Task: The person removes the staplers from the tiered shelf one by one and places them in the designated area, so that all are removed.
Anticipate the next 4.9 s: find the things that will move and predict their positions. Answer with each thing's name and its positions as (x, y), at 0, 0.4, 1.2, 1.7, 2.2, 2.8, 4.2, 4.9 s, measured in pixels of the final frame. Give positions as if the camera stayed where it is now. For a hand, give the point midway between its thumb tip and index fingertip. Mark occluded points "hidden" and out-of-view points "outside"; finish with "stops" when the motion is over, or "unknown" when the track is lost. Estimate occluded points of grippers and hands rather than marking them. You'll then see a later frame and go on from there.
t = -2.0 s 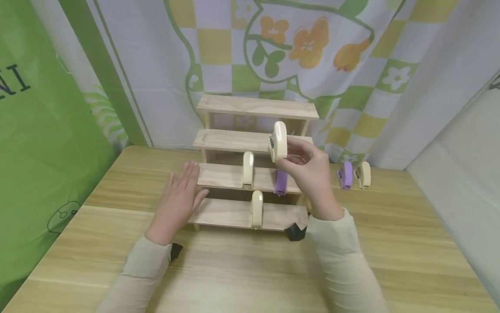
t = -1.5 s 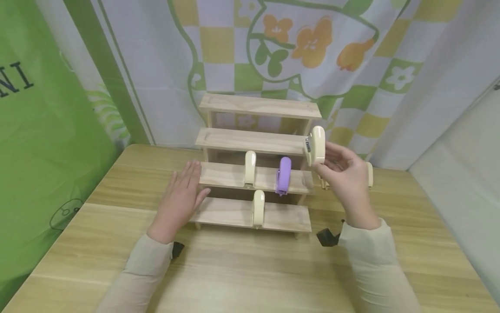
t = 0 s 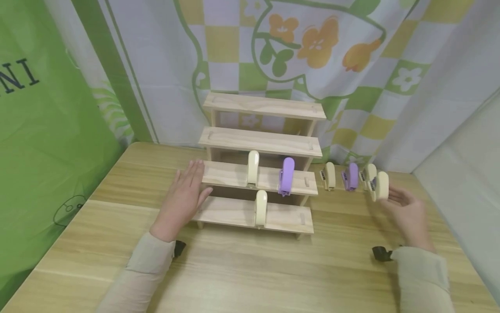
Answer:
cream stapler: (380, 187) (380, 193) (380, 201) (381, 202) (381, 201) (388, 200) stops
right hand: (383, 191) (382, 197) (382, 205) (383, 207) (385, 202) (389, 182) (294, 183) (288, 182)

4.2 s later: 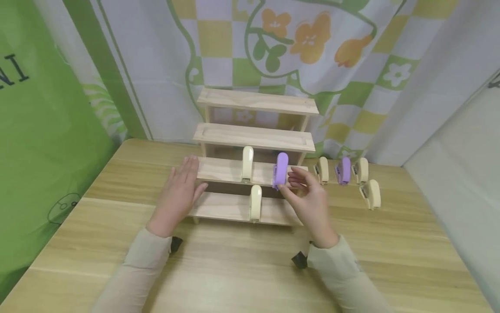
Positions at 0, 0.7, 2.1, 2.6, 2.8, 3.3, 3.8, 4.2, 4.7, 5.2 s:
purple stapler: (280, 170) (280, 170) (300, 170) (315, 171) (322, 171) (333, 174) (340, 182) (345, 188) (348, 191) (351, 193)
right hand: (288, 177) (282, 176) (306, 178) (321, 177) (328, 177) (339, 180) (345, 187) (349, 192) (352, 195) (354, 198)

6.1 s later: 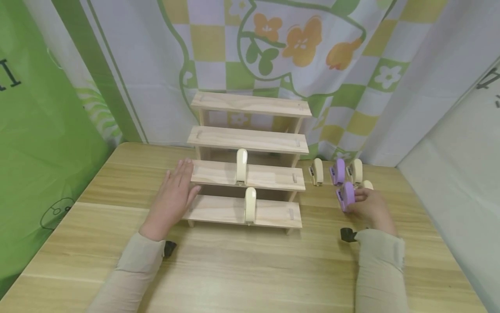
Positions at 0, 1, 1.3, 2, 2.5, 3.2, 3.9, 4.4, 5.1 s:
cream stapler: (241, 167) (241, 167) (241, 167) (241, 167) (241, 166) (244, 167) (267, 172) (294, 178) (329, 179)
right hand: (351, 201) (332, 165) (304, 169) (254, 173) (245, 171) (248, 173) (272, 178) (301, 185) (333, 187)

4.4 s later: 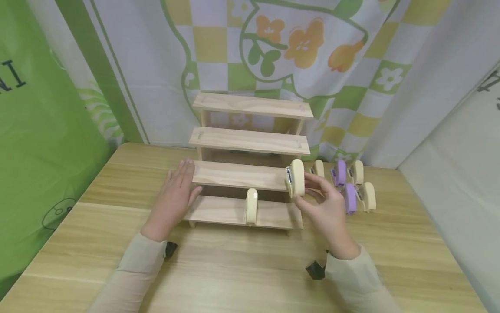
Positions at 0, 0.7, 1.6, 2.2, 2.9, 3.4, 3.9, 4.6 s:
cream stapler: (295, 179) (330, 181) (326, 194) (324, 197) stops
right hand: (302, 186) (334, 188) (330, 197) (329, 201) (329, 204) (330, 204) (333, 196) (294, 206)

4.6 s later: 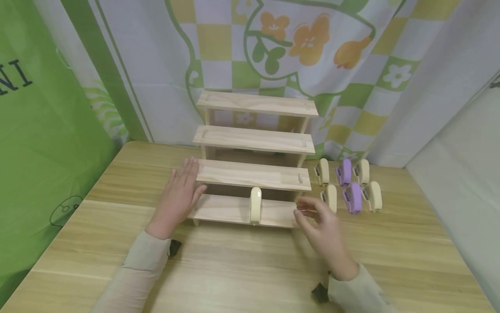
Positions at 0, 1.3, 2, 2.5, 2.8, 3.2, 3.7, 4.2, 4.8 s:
cream stapler: (255, 205) (255, 205) (255, 205) (258, 207) (268, 209) (294, 208) (313, 212) (333, 213) (352, 218)
right hand: (299, 205) (260, 208) (259, 207) (263, 209) (275, 211) (299, 211) (320, 215) (340, 215) (356, 218)

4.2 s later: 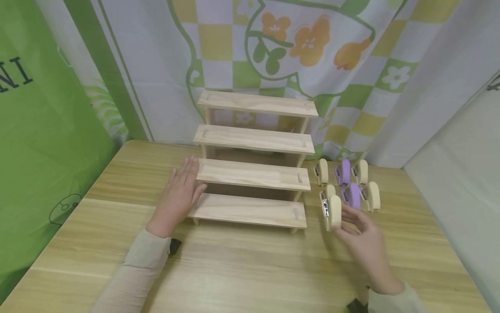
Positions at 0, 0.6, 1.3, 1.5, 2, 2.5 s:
cream stapler: (332, 213) (350, 217) (349, 221) stops
right hand: (339, 214) (354, 218) (353, 222) stops

